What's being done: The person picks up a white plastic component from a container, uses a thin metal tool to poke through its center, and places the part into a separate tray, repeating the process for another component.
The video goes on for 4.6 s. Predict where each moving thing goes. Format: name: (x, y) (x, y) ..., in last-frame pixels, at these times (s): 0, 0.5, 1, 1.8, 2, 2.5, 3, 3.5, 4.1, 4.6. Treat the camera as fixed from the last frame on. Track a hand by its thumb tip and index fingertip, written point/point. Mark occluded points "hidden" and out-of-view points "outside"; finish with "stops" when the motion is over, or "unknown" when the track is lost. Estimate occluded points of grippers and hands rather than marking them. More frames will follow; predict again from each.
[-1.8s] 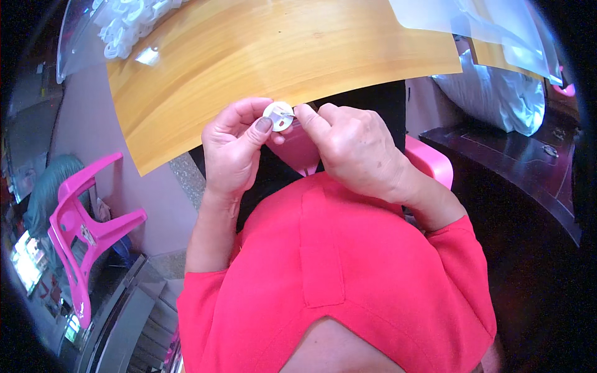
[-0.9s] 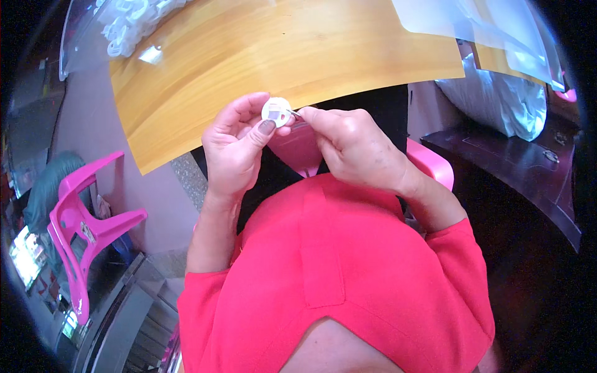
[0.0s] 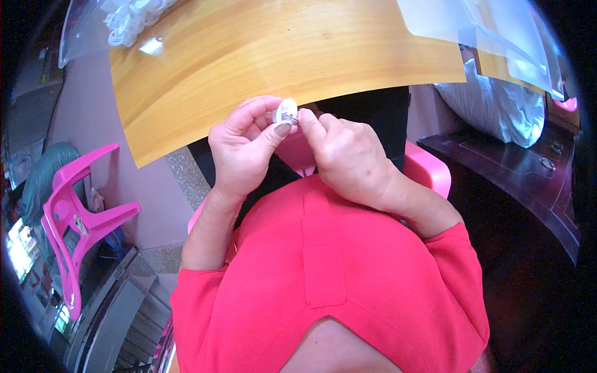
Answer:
thin metal tool: (295, 118) (310, 130) (305, 114) (302, 133) (302, 139) (305, 151) (303, 144) (300, 142) (300, 150) (294, 129)
round white plastic component: (286, 113) (306, 127) (288, 117) (295, 129) (296, 134) (300, 149) (293, 141) (291, 140) (296, 147) (277, 130)
left hand: (287, 126)/(284, 105) (303, 137)/(306, 121) (276, 126)/(284, 100) (286, 126)/(295, 114) (289, 129)/(297, 120) (297, 139)/(306, 137) (280, 134)/(297, 124) (277, 132)/(294, 124) (291, 139)/(303, 135) (263, 125)/(278, 115)
right hand: (310, 141)/(313, 128) (331, 150)/(331, 133) (339, 139)/(319, 116) (319, 151)/(327, 143) (325, 155)/(323, 137) (332, 169)/(336, 159) (337, 159)/(322, 129) (332, 159)/(322, 129) (331, 165)/(337, 158) (329, 153)/(318, 123)

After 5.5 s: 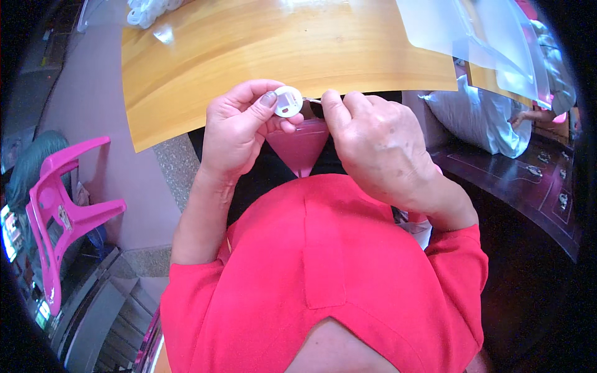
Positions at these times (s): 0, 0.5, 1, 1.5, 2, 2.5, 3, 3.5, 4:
thin metal tool: (314, 101) (309, 99) (324, 100) (316, 121) (319, 116) (340, 84) (333, 89) (326, 105) (320, 103)
round white plastic component: (287, 102) (294, 99) (225, 11) hidden hidden hidden hidden hidden hidden
round white plastic component: hidden hidden outside outside outside (321, 102) (318, 104) (308, 100) (304, 97)
left hand: (273, 94)/(286, 86) (281, 96)/(293, 86) (209, 18)/(212, 2) outside outside (315, 103)/(317, 92) (314, 110)/(317, 90) (302, 102)/(305, 85) (296, 101)/(299, 83)
right hand: (341, 129)/(339, 108) (333, 124)/(337, 112) (347, 120)/(348, 112) (337, 138)/(336, 129) (340, 136)/(339, 127) (340, 100)/(328, 97) (335, 105)/(322, 103) (337, 119)/(326, 90) (344, 121)/(321, 89)

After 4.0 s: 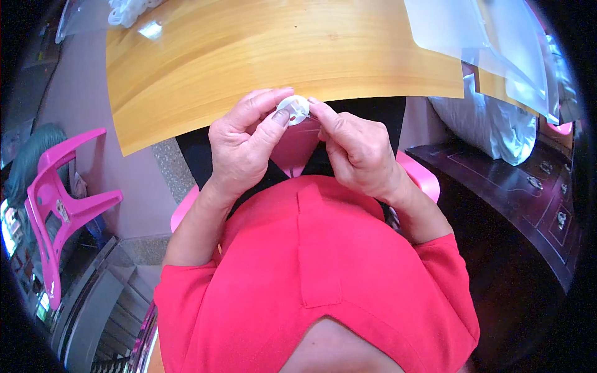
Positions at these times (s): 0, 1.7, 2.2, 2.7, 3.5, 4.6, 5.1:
round white plastic component: (294, 109) (298, 108) (299, 109) (304, 118) (304, 121) (300, 110) (298, 111)
left hand: (283, 115)/(288, 95) (292, 118)/(293, 96) (295, 122)/(295, 99) (300, 132)/(306, 112) (302, 131)/(301, 107) (302, 128)/(296, 99) (300, 128)/(294, 99)
right hand: (337, 135)/(312, 102) (331, 137)/(320, 104) (329, 138)/(319, 103) (329, 150)/(328, 127) (335, 147)/(331, 129) (331, 141)/(327, 130) (325, 145)/(320, 121)

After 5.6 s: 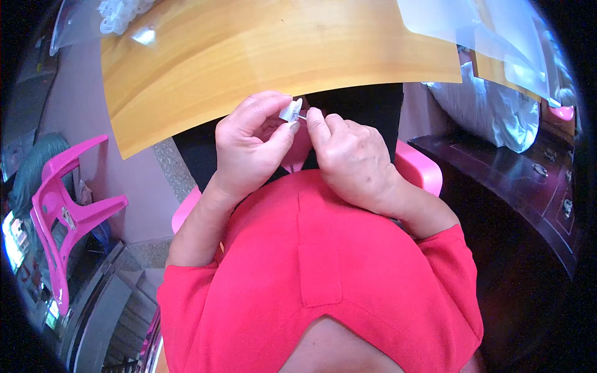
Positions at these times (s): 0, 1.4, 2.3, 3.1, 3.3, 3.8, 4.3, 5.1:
thin metal tool: (303, 117) (304, 114) (301, 114) (298, 111) (313, 95) (321, 95) (311, 143) (306, 144)
round white plastic component: (292, 111) (290, 105) (294, 110) (286, 105) (266, 90) (264, 60) (297, 140) (300, 139)
left hand: (293, 121)/(290, 100) (290, 123)/(287, 96) (294, 123)/(292, 102) (275, 111)/(281, 92) (249, 94)/(251, 73) (227, 64)/(243, 36) (283, 136)/(293, 120) (289, 138)/(296, 124)
right hand: (319, 138)/(323, 127) (324, 139)/(327, 135) (325, 137)/(315, 115) (331, 131)/(312, 105) (336, 116)/(321, 93) (348, 118)/(335, 88) (339, 159)/(335, 133) (326, 162)/(330, 146)

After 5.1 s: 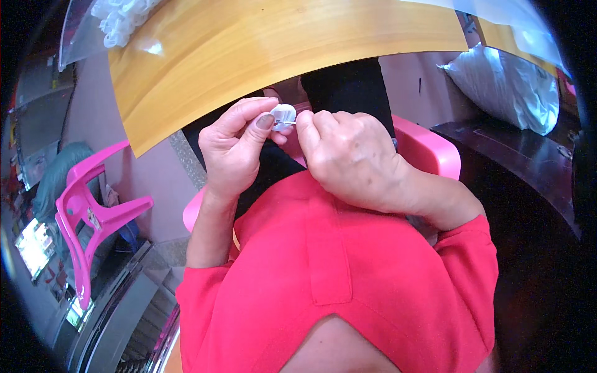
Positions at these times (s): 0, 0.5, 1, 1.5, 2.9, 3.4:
thin metal tool: (290, 123) (291, 131) (290, 109) (289, 84) (300, 72) (297, 64)
round white plastic component: (283, 117) (286, 128) (280, 127) (254, 125) hidden hidden
left hand: (270, 118)/(277, 103) (276, 123)/(283, 114) (268, 124)/(277, 111) (229, 122)/(235, 100) (470, 348)/(476, 334) outside
right hand: (314, 140)/(316, 123) (297, 151)/(313, 142) (325, 130)/(315, 115) (312, 102)/(312, 95) (317, 91)/(317, 86) (316, 79)/(321, 85)

